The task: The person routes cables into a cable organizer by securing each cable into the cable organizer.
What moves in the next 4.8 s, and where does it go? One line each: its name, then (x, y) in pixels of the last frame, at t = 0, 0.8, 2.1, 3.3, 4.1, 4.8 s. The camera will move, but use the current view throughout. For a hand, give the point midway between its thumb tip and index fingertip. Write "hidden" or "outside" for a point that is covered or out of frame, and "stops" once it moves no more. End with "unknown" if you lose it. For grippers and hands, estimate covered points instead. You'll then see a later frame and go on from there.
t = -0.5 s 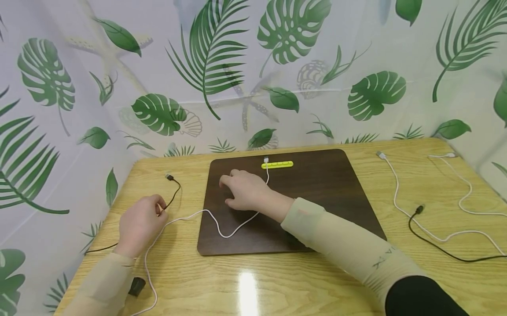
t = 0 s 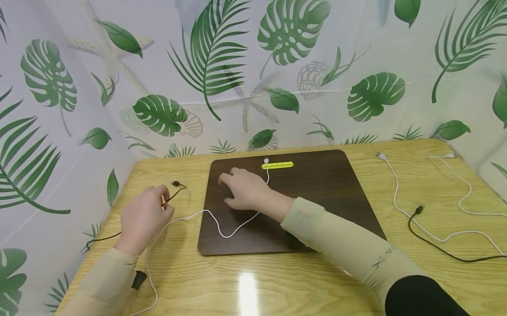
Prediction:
black USB cable: (164, 203) (159, 185) (206, 173) (243, 194) (253, 199) (261, 200)
left hand: (180, 203) (177, 184) (212, 175) (240, 202) (253, 206) (257, 210)
right hand: (234, 190) (231, 189) (250, 173) (277, 165) (284, 155) (282, 152)

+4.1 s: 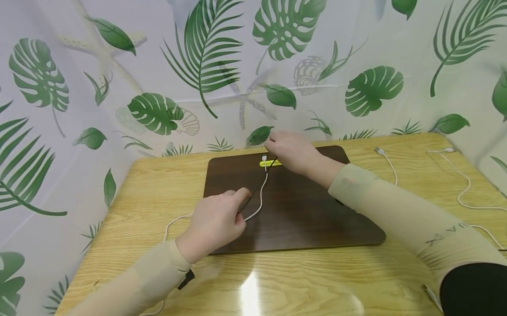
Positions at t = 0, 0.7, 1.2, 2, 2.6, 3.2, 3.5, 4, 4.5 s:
black USB cable: (250, 197) (259, 198) (261, 203) (262, 212) stops
left hand: (250, 204) (255, 207) (258, 211) (262, 218) (260, 221) stops
right hand: (282, 152) (279, 150) (282, 156) (280, 160) stops

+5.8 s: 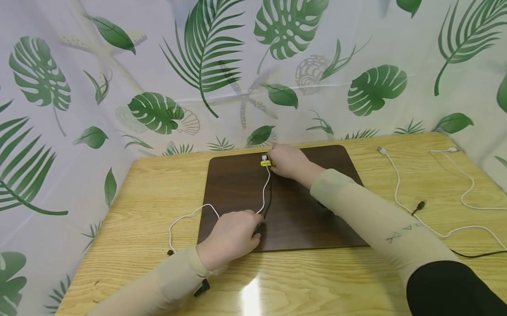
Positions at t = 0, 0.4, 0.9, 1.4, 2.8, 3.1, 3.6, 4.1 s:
black USB cable: (265, 212) (264, 214) (262, 216) (260, 222) (267, 180) stops
left hand: (264, 225) (267, 224) (269, 223) (269, 221) (272, 202) (273, 200) (277, 195) (287, 192)
right hand: (280, 165) (280, 165) (283, 167) (288, 176) (316, 195) (323, 194) (336, 189) (355, 188)

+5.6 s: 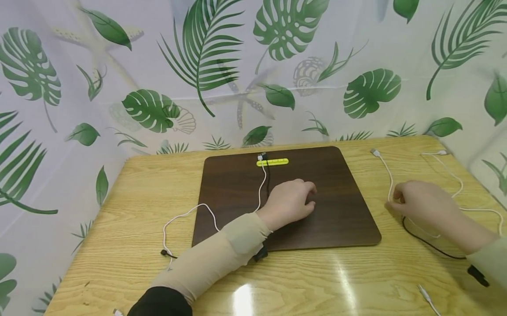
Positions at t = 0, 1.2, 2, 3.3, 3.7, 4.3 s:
white USB cable: (391, 202) (392, 192) (394, 172) (407, 164) (392, 165) (370, 169)
left hand: (316, 195) (320, 193) (322, 192) (318, 186) (315, 179) (315, 162)
right hand: (387, 203) (397, 196) (393, 172) (400, 122) (395, 115) (364, 120)

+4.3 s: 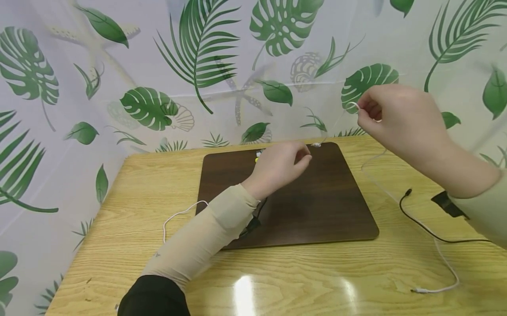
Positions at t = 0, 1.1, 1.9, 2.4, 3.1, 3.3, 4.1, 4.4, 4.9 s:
white USB cable: (366, 164) (304, 150) (309, 162) (331, 170) (335, 168) (336, 161) (313, 164) (310, 180) (304, 206)
left hand: (313, 159) (308, 143) (295, 127) (285, 124) (275, 115) (276, 111) (279, 134) (276, 145) (277, 166)
right hand: (361, 116) (320, 153) (318, 165) (335, 176) (330, 153) (329, 137) (317, 169) (314, 183) (311, 206)

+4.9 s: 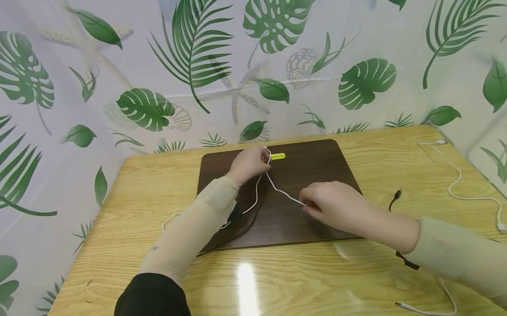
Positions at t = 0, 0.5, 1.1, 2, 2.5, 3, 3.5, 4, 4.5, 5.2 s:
white USB cable: (303, 205) (302, 213) (296, 219) (292, 222) (292, 223) (292, 227) (291, 229) (293, 234) (293, 239) (296, 238)
left hand: (275, 165) (278, 166) (284, 160) (282, 162) (280, 162) (276, 158) stops
right hand: (308, 204) (308, 212) (303, 218) (298, 219) (299, 220) (299, 222) (300, 225) (302, 230) (305, 234) (309, 233)

